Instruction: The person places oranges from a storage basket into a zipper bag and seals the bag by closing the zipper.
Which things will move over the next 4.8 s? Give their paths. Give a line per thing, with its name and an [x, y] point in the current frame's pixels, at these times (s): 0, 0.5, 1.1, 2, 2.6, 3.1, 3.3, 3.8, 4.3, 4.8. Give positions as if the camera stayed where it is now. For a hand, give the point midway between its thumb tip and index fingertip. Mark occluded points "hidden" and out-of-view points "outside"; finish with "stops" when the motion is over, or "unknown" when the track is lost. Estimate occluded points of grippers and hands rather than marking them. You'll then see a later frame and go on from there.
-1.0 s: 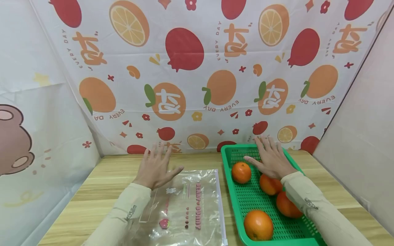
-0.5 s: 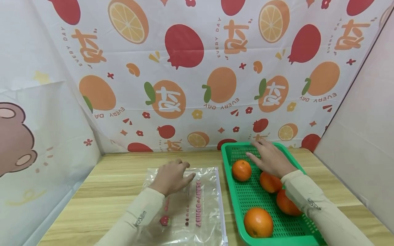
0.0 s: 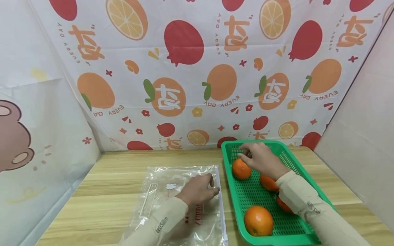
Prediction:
clear plastic zipper bag: [179, 205] [179, 205] [176, 205] [171, 203] [180, 200] [183, 197] stops
left hand: [205, 190] [213, 193] [213, 194] [204, 190] [198, 180] [200, 173] [201, 174] [199, 173] [195, 178] [175, 177]
right hand: [228, 154] [219, 157] [215, 159] [212, 161] [208, 165] [202, 168] [201, 169] [197, 166] [203, 165] [209, 172]

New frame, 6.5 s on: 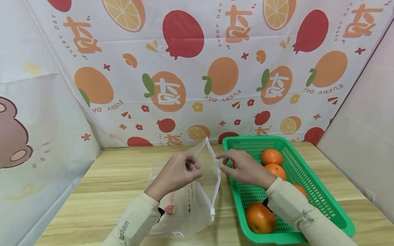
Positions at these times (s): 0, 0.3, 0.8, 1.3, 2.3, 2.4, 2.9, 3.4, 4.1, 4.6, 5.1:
orange: [238, 165] [238, 165] [240, 165] [240, 165] [244, 161] [245, 157] [239, 143] [218, 149] [213, 161] [209, 174] [205, 178]
right hand: [208, 164] [217, 153] [226, 158] [227, 166] [231, 161] [232, 158] [226, 145] [206, 151] [200, 163] [195, 178] [195, 186]

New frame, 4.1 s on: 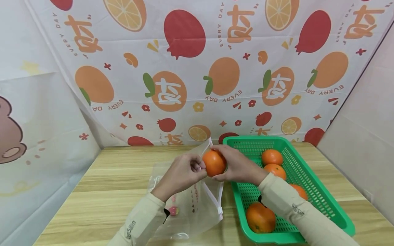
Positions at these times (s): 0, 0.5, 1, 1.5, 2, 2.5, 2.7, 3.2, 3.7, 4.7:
orange: [214, 163] [209, 177] [203, 180] [199, 186] [197, 193] [191, 196] stops
orange: [275, 175] [275, 175] [275, 175] [275, 175] [275, 175] [275, 175] [275, 175] [275, 175] [270, 178] [266, 176]
right hand: [201, 164] [196, 179] [195, 187] [193, 190] [194, 188] [196, 170] [209, 155] [240, 154] [252, 173] [250, 177]

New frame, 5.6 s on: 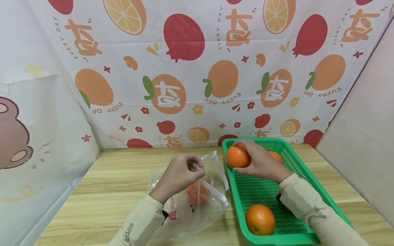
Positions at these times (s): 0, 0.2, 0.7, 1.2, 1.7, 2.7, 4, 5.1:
orange: [238, 157] [233, 158] [220, 168] [214, 174] [214, 180] [209, 188] [203, 193] [202, 193]
right hand: [223, 158] [219, 159] [206, 169] [199, 178] [198, 183] [192, 190] [196, 190] [221, 157]

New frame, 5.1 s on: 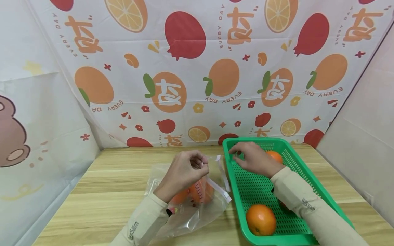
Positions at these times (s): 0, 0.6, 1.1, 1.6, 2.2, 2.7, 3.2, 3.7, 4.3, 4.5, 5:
orange: [273, 160] [273, 160] [268, 160] [268, 163] [257, 155] [240, 149] [223, 163] [213, 172] [209, 178] [208, 178] [209, 183]
right hand: [221, 156] [249, 150] [253, 159] [256, 164] [245, 156] [227, 150] [211, 160] [204, 171] [199, 179] stops

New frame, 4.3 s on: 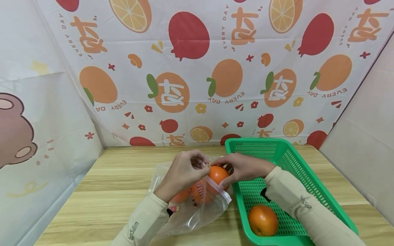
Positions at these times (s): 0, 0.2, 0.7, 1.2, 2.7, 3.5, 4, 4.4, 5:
orange: [217, 178] [216, 179] [216, 184] [222, 193] [207, 202] [187, 209] stops
right hand: [203, 179] [202, 179] [204, 180] [208, 188] [202, 189] [202, 190] [202, 186] [219, 170] [256, 179]

